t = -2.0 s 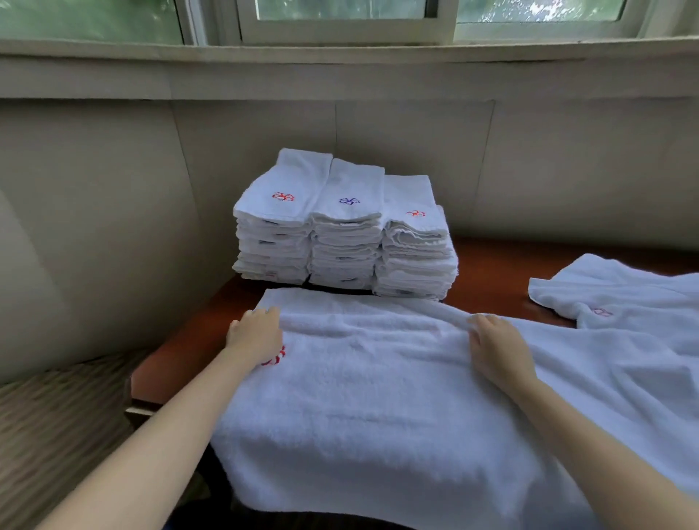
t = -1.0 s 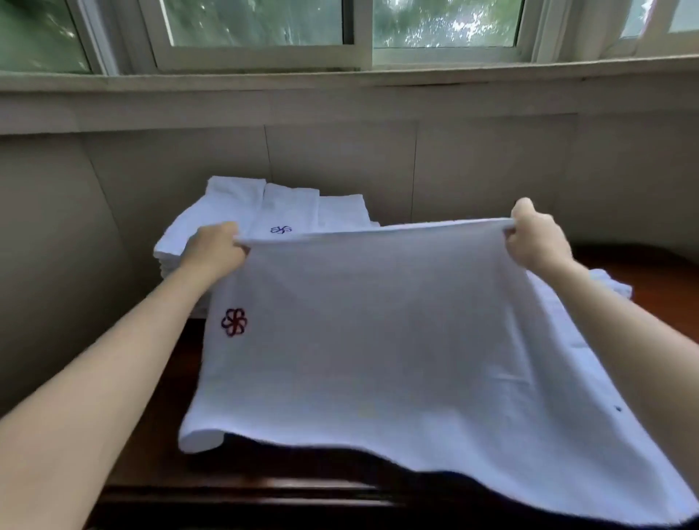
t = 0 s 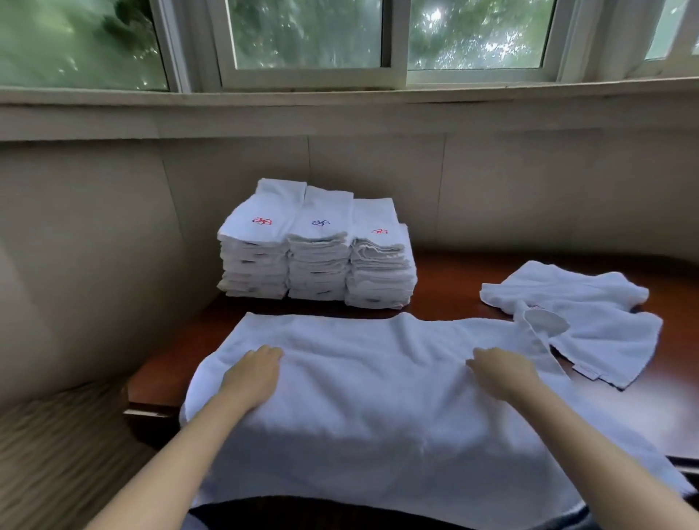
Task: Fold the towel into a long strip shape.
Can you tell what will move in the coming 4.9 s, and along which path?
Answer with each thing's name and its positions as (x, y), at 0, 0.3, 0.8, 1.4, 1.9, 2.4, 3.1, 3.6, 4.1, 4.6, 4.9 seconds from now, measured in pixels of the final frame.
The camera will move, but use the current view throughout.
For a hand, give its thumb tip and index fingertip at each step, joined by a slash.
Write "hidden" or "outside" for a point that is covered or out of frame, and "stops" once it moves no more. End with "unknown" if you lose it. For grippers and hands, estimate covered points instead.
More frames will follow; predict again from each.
white towel with red flower logo: (388, 410) (389, 406) (389, 402) (411, 372) (408, 379) (406, 381) (392, 379) (395, 380) (360, 365) (449, 391) (451, 384)
left hand: (273, 361)/(282, 347) (269, 341)/(278, 326) (259, 323)/(266, 324) (247, 314)/(249, 299) (236, 349)/(244, 338) (230, 339)/(234, 335) (225, 335)/(233, 329) (330, 332)/(322, 323) (533, 337)/(516, 333) (545, 284)/(545, 286) (540, 258)/(555, 256)
right hand: (472, 358)/(478, 362) (475, 347)/(479, 335) (475, 331)/(465, 322) (503, 311)/(502, 305) (511, 358)/(500, 348) (527, 357)/(520, 345) (499, 352)/(488, 354) (514, 358)/(516, 314) (554, 362)/(569, 352) (574, 371)/(577, 378) (561, 366)/(592, 379)

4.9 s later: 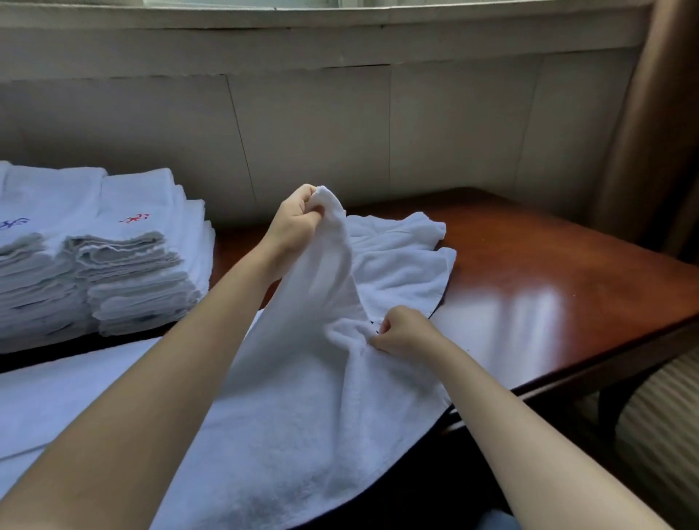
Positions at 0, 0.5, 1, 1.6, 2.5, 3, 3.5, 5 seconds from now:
white towel with red flower logo: (235, 415) (254, 397) (196, 435) (239, 409) (242, 409) (230, 409) (228, 409) (236, 359)
left hand: (317, 215)/(330, 211) (372, 268)/(370, 290) (295, 344)/(281, 311) (258, 323)/(262, 312) outside outside/(10, 511) outside (88, 362)/(77, 360)
right hand: (369, 336)/(395, 342) (438, 314)/(450, 295) (370, 312)/(379, 309) (431, 285)/(429, 267) (251, 345)/(261, 336) outside/(124, 500) outside/(146, 523) (217, 317)/(240, 323)

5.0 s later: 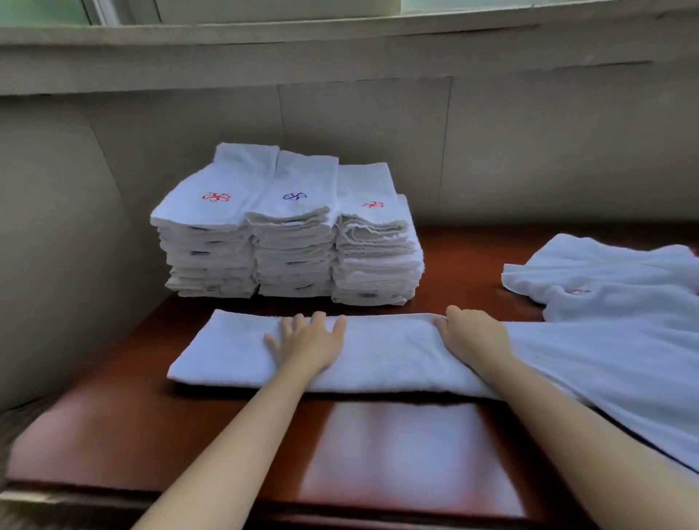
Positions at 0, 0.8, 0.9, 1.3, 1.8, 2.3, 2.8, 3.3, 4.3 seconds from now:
white towel with red flower logo: (431, 355) (417, 391) (420, 393) (428, 388) (428, 386) (409, 386) (454, 388) (463, 384) (462, 387)
left hand: (335, 321)/(318, 316) (411, 352)/(422, 345) (412, 346)/(418, 348) (403, 340)/(405, 341) (404, 328)/(407, 338) (389, 337)/(389, 349) (320, 356)/(326, 333) (323, 344)/(326, 324) (310, 317)/(318, 311)
right hand: (437, 312)/(453, 323) (652, 406)/(626, 401) (697, 417)/(674, 410) outside outside (423, 369)/(437, 351) (356, 371)/(374, 335) (358, 379)/(364, 340) (416, 346)/(399, 336)

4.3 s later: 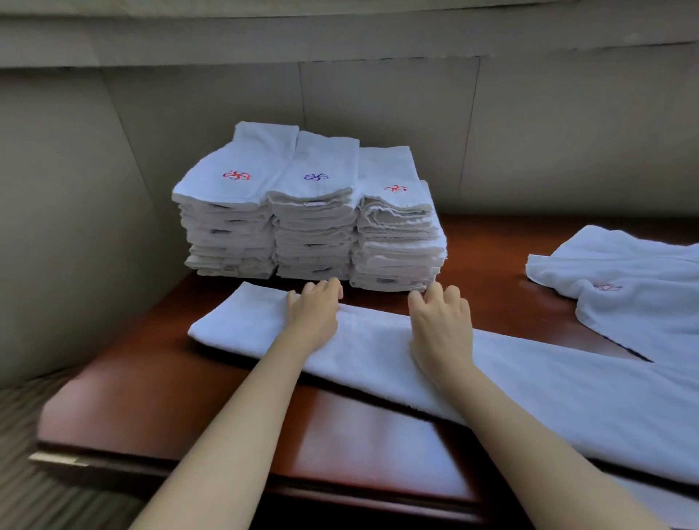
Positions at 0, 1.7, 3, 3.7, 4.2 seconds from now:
white towel with red flower logo: (481, 377) (493, 373) (537, 386) (498, 371) (535, 383)
left hand: (328, 300)/(336, 294) (219, 317)/(215, 321) (445, 343)/(416, 303) (379, 310)/(367, 318) (430, 341)/(390, 329)
right hand: (437, 333)/(420, 322) (389, 352)/(391, 327) (625, 380)/(631, 380) (622, 343)/(604, 327) outside

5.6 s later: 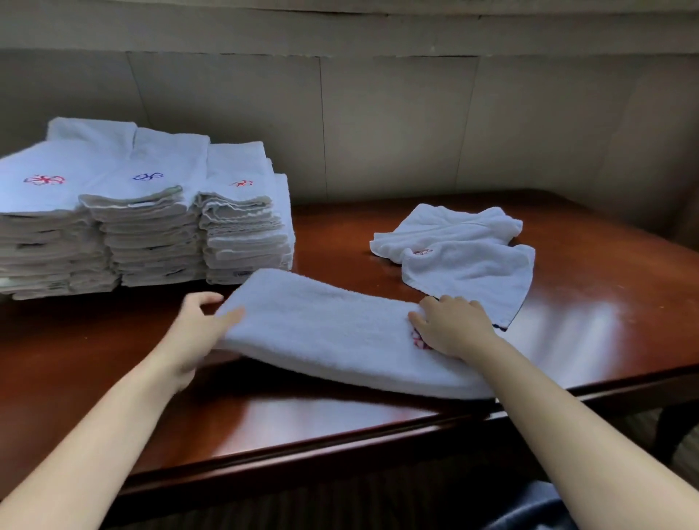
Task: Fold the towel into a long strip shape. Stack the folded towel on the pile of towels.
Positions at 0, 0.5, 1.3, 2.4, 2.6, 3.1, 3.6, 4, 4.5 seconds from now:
white towel with red flower logo: (355, 337) (340, 380) (284, 368) (247, 173) (251, 175) (246, 177) (239, 162) stops
left hand: (244, 309)/(225, 298) (266, 324)/(236, 292) (214, 361)/(230, 295) (204, 167)/(209, 156) (212, 165)/(214, 164) (237, 175)/(217, 171) (225, 182)/(216, 182) (275, 245)/(259, 211) (416, 298)/(427, 294)
right hand: (414, 309)/(426, 310) (336, 334)/(340, 327) (304, 337)/(281, 300) (254, 153)/(253, 139) (263, 167)/(265, 157) (216, 167)/(211, 160) (221, 145)/(214, 174) (398, 246)/(389, 246) (468, 298)/(468, 300)

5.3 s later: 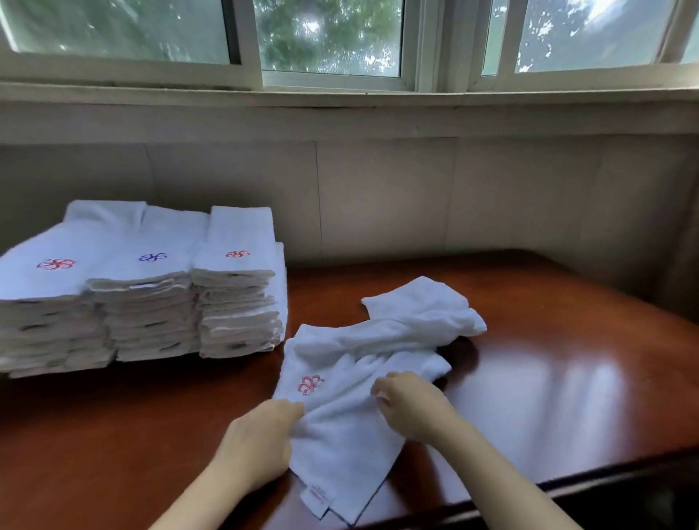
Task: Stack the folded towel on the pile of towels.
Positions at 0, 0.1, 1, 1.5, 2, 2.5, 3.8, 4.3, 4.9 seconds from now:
white towel with red flower logo and tag: (371, 361) (352, 372) (320, 384) (324, 385) (319, 389) (333, 375) (308, 303) (207, 300) (275, 457)
left hand: (279, 425)/(309, 393) (249, 431)/(279, 395) (289, 501)/(280, 417) (299, 457)/(280, 433) (253, 417)/(269, 404) (222, 401)/(236, 387) (47, 202)/(82, 196) outside/(16, 315) (150, 458)/(153, 425)
right hand: (382, 391)/(376, 390) (383, 404)/(375, 397) (308, 427)/(336, 427) (303, 461)/(313, 461) (347, 422)/(345, 414) (430, 342)/(433, 326) (429, 207)/(419, 211) (437, 272)/(431, 278) (367, 404)/(381, 394)

